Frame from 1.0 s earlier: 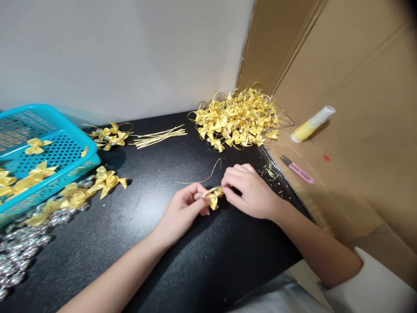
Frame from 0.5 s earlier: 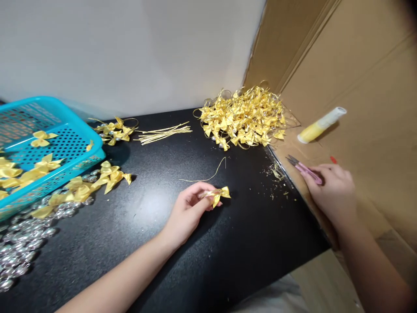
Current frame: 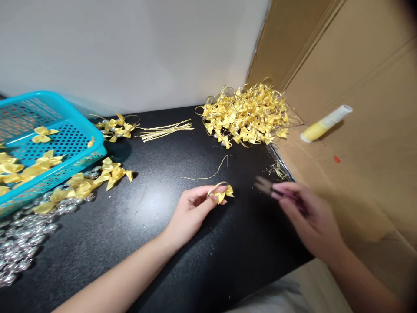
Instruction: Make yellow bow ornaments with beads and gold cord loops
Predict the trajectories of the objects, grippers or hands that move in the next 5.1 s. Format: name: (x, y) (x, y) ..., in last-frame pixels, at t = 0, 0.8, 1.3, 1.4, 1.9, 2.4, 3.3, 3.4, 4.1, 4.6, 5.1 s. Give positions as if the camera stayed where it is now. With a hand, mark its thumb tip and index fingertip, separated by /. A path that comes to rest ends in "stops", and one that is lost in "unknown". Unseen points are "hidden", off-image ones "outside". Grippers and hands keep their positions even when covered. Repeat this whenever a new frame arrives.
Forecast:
pink thread snips: (279, 193) (250, 208) (249, 207) (249, 207) (249, 205) (249, 205) (245, 204) (245, 204) (252, 201) (261, 196) (253, 205)
right hand: (280, 199)/(274, 190) (244, 209)/(247, 206) (243, 208)/(246, 204) (243, 207)/(246, 203) (243, 206)/(247, 204) (243, 207)/(246, 204) (245, 205)/(248, 201) (245, 205)/(248, 202) (248, 202)/(250, 203) (258, 199)/(259, 200) (252, 210)/(251, 209)

